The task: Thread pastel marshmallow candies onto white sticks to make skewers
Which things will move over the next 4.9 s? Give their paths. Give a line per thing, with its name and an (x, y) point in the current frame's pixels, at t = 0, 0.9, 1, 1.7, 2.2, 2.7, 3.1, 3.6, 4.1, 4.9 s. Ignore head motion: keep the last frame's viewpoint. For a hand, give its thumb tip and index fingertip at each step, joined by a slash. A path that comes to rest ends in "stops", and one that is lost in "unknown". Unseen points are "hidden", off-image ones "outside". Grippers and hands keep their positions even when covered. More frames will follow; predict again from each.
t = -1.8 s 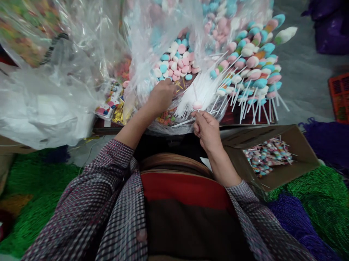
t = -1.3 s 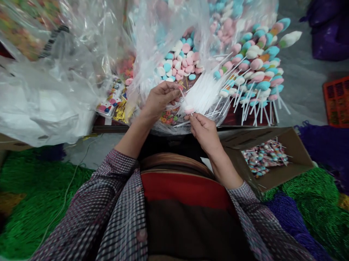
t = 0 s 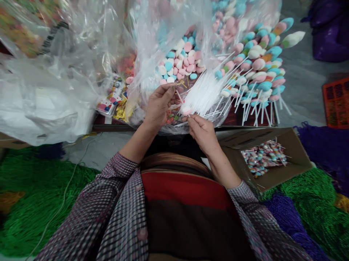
white stick skewer with candies: (186, 111) (208, 101) (207, 101) (203, 103) (196, 106) (189, 109) (189, 110) (198, 106) (198, 106) (191, 87)
red gummy candy: (182, 102) (209, 94) (208, 94) (204, 96) (195, 99) (187, 104) (187, 105) (198, 101) (197, 102) hidden
green gummy candy: hidden hidden hidden hidden hidden (180, 86) (187, 91) (198, 98) (197, 99) (189, 80)
white marshmallow: hidden hidden hidden hidden hidden hidden hidden hidden (160, 75) (178, 98)
left hand: (172, 86)/(177, 86) (183, 100)/(181, 102) (182, 100)/(182, 101) (169, 91)/(172, 94) (174, 84)/(173, 88) (179, 83)/(177, 87) (183, 99)/(188, 99) (168, 81)/(172, 80) (159, 80)/(160, 78) (181, 98)/(184, 95)
right hand: (186, 116)/(181, 121) (204, 105)/(198, 111) (203, 105)/(198, 111) (200, 107)/(195, 112) (194, 110)/(190, 116) (187, 114)/(184, 120) (188, 112)/(185, 121) (196, 108)/(191, 114) (196, 109)/(191, 115) (186, 91)/(187, 102)

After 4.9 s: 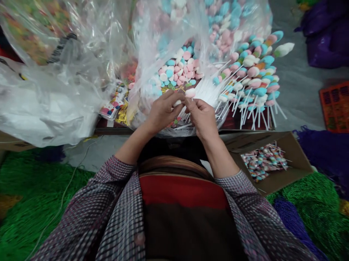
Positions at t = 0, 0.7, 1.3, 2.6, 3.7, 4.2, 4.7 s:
white stick skewer with candies: (190, 93) (193, 97) (194, 96) (194, 124) (205, 115) (200, 116) (189, 116)
green gummy candy: (189, 86) (192, 89) (194, 88) (191, 116) (205, 108) (199, 109) (186, 110)
white marshmallow: (178, 103) (185, 106) (183, 103) (185, 113) (204, 101) (198, 102) (182, 103)
left hand: (181, 102)/(184, 100) (186, 100)/(182, 103) (187, 106)/(184, 103) (185, 106)/(188, 101) (176, 89)/(175, 93) (172, 93)/(174, 93) (174, 84)/(178, 80)
right hand: (186, 96)/(187, 106) (185, 103)/(186, 109) (186, 103)/(187, 105) (194, 127)/(188, 132) (202, 118)/(197, 123) (198, 120)/(193, 125) (187, 118)/(184, 126)

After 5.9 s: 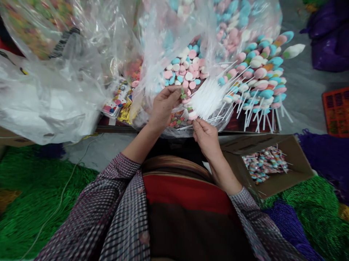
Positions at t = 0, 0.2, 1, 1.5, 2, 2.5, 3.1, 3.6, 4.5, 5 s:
white stick skewer with candies: (193, 115) (193, 115) (206, 112) (214, 110) (212, 111) (213, 112) (201, 116) (198, 117) (191, 108) (212, 103)
green gummy candy: (190, 109) (191, 110) (205, 106) (216, 104) (213, 105) (214, 106) (200, 110) (197, 112) hidden hidden
white marshmallow: (188, 103) (188, 103) (205, 100) (217, 98) (214, 99) (215, 100) (198, 104) (195, 107) hidden hidden
green gummy candy: (183, 95) (185, 95) (204, 94) (218, 93) (215, 93) (216, 94) (197, 99) (193, 102) hidden hidden
blue and pink marshmallow: hidden hidden hidden hidden hidden hidden (188, 87) (189, 91) (182, 90) (212, 76)
left hand: (181, 88)/(183, 89) (182, 90)/(184, 90) (204, 107)/(210, 106) (180, 84)/(181, 85) (182, 85)/(182, 88) (185, 93)/(184, 93) (188, 90)/(189, 85) (190, 93)/(190, 87) (184, 91)/(185, 86) (191, 92)/(186, 73)
right hand: (192, 119)/(186, 125) (191, 119)/(186, 125) (194, 118)/(194, 129) (207, 115)/(207, 118) (205, 116)/(205, 119) (206, 116)/(206, 119) (201, 119)/(195, 125) (199, 122)/(193, 127) (196, 119)/(192, 121) (215, 112)/(203, 116)

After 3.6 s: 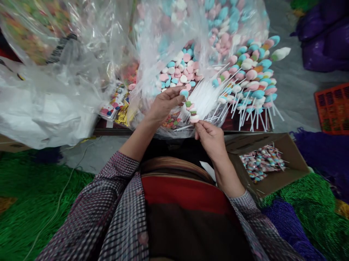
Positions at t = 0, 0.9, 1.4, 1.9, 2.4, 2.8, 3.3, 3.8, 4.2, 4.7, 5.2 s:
white stick skewer with candies: (194, 118) (187, 110) (206, 104) (241, 82) hidden hidden hidden hidden hidden hidden hidden
blue and pink marshmallow: (184, 94) (178, 92) (205, 78) hidden hidden hidden hidden hidden hidden hidden hidden
white stick skewer: hidden hidden hidden hidden hidden hidden (189, 116) (191, 117) (197, 124) (203, 123) (198, 107)
left hand: (185, 95)/(186, 89) (180, 94)/(181, 88) (186, 94)/(181, 76) unknown
right hand: (195, 123)/(190, 128) (192, 120)/(188, 122) (209, 113)/(198, 117) (256, 78)/(253, 86) (266, 97)/(262, 91) (213, 113)/(208, 107) (188, 100)/(188, 101) (188, 117)/(179, 118) (193, 112)/(186, 117) (200, 108)/(193, 110) (191, 102)/(189, 101)

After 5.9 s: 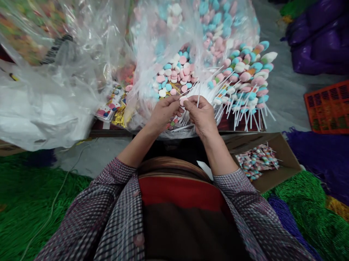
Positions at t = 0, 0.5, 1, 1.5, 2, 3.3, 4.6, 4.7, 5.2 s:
white stick skewer: (198, 100) (202, 106) (187, 116) (186, 118) (189, 120) (203, 116) (194, 117) (195, 117) (187, 114)
pink and white marshmallow: (184, 101) (177, 101) (179, 101) (178, 103) (183, 111) (203, 116) (194, 117) (195, 117) (186, 112)
left hand: (183, 100)/(183, 103) (178, 98)/(177, 103) (180, 98)/(178, 101) (178, 101)/(179, 103) (184, 111)/(184, 110) (177, 102)/(177, 103) (165, 98)/(164, 103) (167, 97)/(164, 101) (176, 96)/(174, 97)
right hand: (182, 98)/(188, 102) (191, 103)/(186, 103) (183, 118)/(176, 121) (183, 119)/(177, 125) (185, 123)/(180, 130) (202, 118)/(198, 123) (192, 120)/(189, 127) (193, 120)/(189, 127) (185, 117)/(180, 123)

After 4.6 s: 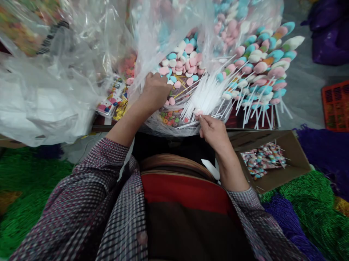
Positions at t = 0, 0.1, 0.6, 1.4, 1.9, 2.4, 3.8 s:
white stick skewer: (199, 113) (201, 113) (192, 110) (197, 106) (192, 111) (206, 111) (199, 108)
pink and white marshmallow: (199, 113) (201, 113) (191, 108) (197, 105) (191, 110) (206, 110) (199, 106)
green gummy candy: hidden hidden (181, 88) (195, 86) (187, 101) hidden (199, 102)
red gummy candy: hidden hidden hidden (181, 89) (184, 90) (206, 104) (197, 99)
left hand: (169, 92)/(168, 97) (170, 90)/(168, 95) (181, 90)/(178, 91) (182, 85)/(179, 87) (183, 87)/(181, 89) (198, 110)/(204, 109) (165, 102)/(166, 103)
right hand: (198, 116)/(194, 124) (198, 116)/(194, 124) (190, 114)/(184, 119) (196, 113)/(190, 117) (191, 115)/(186, 122) (202, 111)/(199, 119) (191, 109)/(190, 116)

